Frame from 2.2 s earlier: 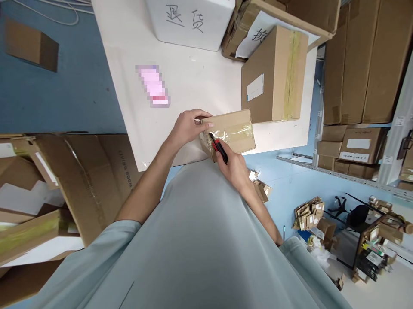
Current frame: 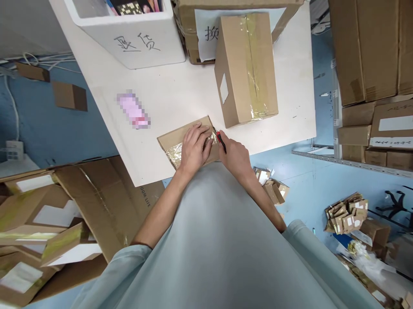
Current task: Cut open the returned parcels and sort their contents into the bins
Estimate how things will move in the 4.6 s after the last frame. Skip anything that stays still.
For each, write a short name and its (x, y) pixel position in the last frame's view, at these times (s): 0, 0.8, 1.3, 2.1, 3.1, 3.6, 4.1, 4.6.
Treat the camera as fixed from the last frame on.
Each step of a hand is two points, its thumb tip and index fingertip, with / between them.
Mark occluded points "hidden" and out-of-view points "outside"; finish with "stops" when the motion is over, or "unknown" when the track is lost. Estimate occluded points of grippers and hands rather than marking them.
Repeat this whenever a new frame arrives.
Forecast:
small cardboard box: (184, 144) (187, 147) (188, 146) (185, 150) (180, 143) (176, 149) (182, 152) (179, 145)
red and black utility knife: (220, 140) (223, 148) (231, 159) (238, 140) (245, 148) stops
left hand: (213, 139)/(215, 134) (213, 142)/(215, 138) (211, 141)/(214, 137) (177, 158)/(169, 147) unknown
right hand: (222, 145)/(220, 132) (227, 161)/(226, 145) (238, 163)/(236, 158) (242, 146)/(240, 141) (211, 142)/(213, 141) (213, 142)/(209, 153) (202, 145)/(201, 138) (201, 126)/(199, 118)

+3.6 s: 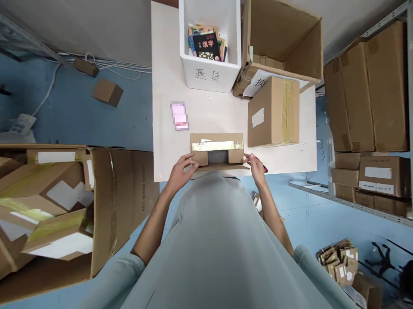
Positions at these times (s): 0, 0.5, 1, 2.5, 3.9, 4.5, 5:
white foam wrapping sheet: (218, 157) (218, 157) (218, 157) (218, 157) (218, 157) (223, 149) (224, 149)
left hand: (198, 164)/(198, 165) (198, 172)/(194, 153) (196, 166)/(196, 151) (189, 160)/(189, 152) (197, 153)/(189, 136) (219, 150)/(219, 143) (217, 143)/(218, 140)
right hand: (251, 152)/(240, 161) (237, 153)/(234, 148) (239, 139)/(236, 133) (238, 165)/(237, 142) (238, 166)/(233, 138) (234, 167)/(232, 138) (234, 167)/(232, 138)

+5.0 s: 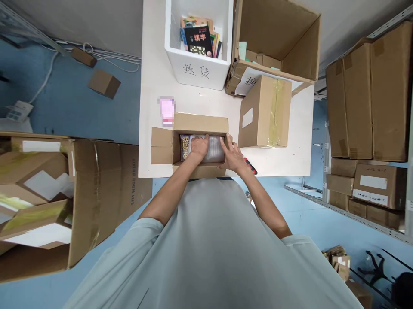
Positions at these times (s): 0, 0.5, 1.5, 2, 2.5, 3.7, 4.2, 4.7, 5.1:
small cardboard box: (200, 147) (200, 147) (200, 145) (197, 154) stops
book with a colourful cover: (186, 147) (189, 148) (195, 145) (187, 138) (160, 120) (200, 86) (137, 78) (185, 105) (222, 113)
white foam wrapping sheet: (212, 149) (211, 151) (205, 154) (200, 138) (190, 136) (275, 93) (199, 144) (179, 158) (179, 158)
left hand: (204, 142)/(206, 139) (202, 143)/(204, 144) (202, 155)/(201, 153) (200, 165)/(201, 166) unknown
right hand: (220, 168)/(219, 138) (218, 168)/(219, 137) (209, 151)/(210, 153) (213, 135)/(214, 139) (214, 132)/(223, 139) (334, 91)/(327, 111) (213, 153)/(206, 152) (212, 135)/(231, 114) (240, 140)/(244, 134)

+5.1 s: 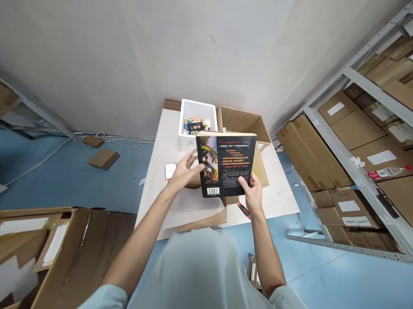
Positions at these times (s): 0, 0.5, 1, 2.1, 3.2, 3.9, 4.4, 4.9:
small cardboard box: (201, 208) (201, 208) (201, 208) (201, 208) (201, 208) (201, 208) (201, 208) (206, 197)
book with a colourful cover: (225, 164) (228, 165) (230, 168) (223, 178) (200, 125) (196, 129) stops
white foam wrapping sheet: (190, 211) (190, 211) (190, 211) (190, 211) (190, 211) (202, 200) (202, 194) (207, 197)
left hand: (209, 164)/(202, 147) (238, 172)/(231, 168) (258, 179)/(253, 171) (252, 167)/(243, 166) (203, 133)/(190, 121) (171, 203)/(171, 193) (207, 204)/(207, 196) (184, 201)/(172, 193)
right hand: (239, 176)/(240, 174) (253, 170)/(250, 165) (263, 168)/(255, 166) (270, 172)/(263, 166) (226, 130)/(223, 127) (217, 200)/(212, 189) (213, 195)/(209, 197) (232, 192)/(231, 187)

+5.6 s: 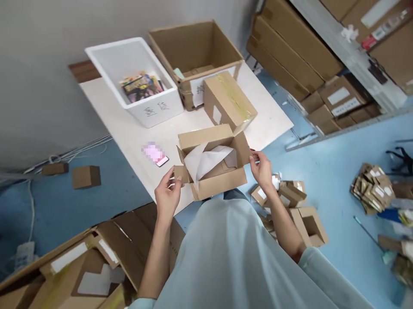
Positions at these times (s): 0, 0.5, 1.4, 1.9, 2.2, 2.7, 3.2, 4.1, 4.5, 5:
small cardboard box: (212, 162) (279, 173) (356, 248) (348, 223) (348, 223) hidden hidden hidden hidden hidden
large yellow-taped cardboard box: (229, 102) (229, 102) (229, 102) (229, 102) (229, 102) (229, 102) (226, 103) (213, 124) (215, 127) (206, 155)
left hand: (180, 176)/(175, 165) (268, 165)/(264, 153) (362, 219)/(369, 221) (302, 173)/(299, 171) (271, 153)/(264, 151) (232, 138)/(227, 135) (237, 132)/(228, 126) (226, 141)/(214, 146) (227, 149)/(214, 147) (204, 177)/(190, 175)
right hand: (251, 157)/(250, 154) (321, 199)/(318, 197) (393, 282)/(390, 280) (326, 187)/(319, 185) (300, 157)/(294, 158) (264, 130)/(261, 130) (255, 116)/(251, 115) (234, 104)/(229, 106) (228, 94)/(225, 95) (242, 143)/(238, 141)

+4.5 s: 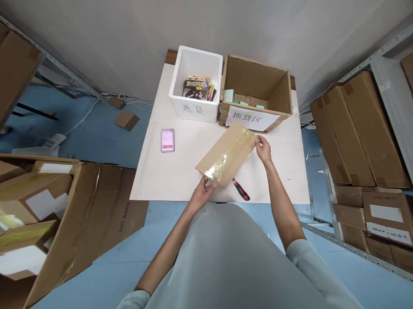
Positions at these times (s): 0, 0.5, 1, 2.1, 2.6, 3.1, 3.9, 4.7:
large yellow-taped cardboard box: (227, 154) (201, 172) (206, 174) (217, 168) (218, 167) (218, 161) (218, 174) (218, 180)
left hand: (215, 183)/(210, 171) (179, 192)/(173, 180) (179, 192)/(174, 185) (197, 165)/(194, 165) (201, 191)/(195, 182) (194, 185)/(190, 177) (186, 174)/(185, 170) (194, 196)/(190, 189)
right hand: (255, 137)/(254, 135) (235, 188)/(235, 182) (237, 195)/(237, 193) (248, 166)/(246, 166) (246, 185)/(245, 188) (244, 185)/(243, 186) (252, 179)/(252, 174) (242, 197)/(242, 194)

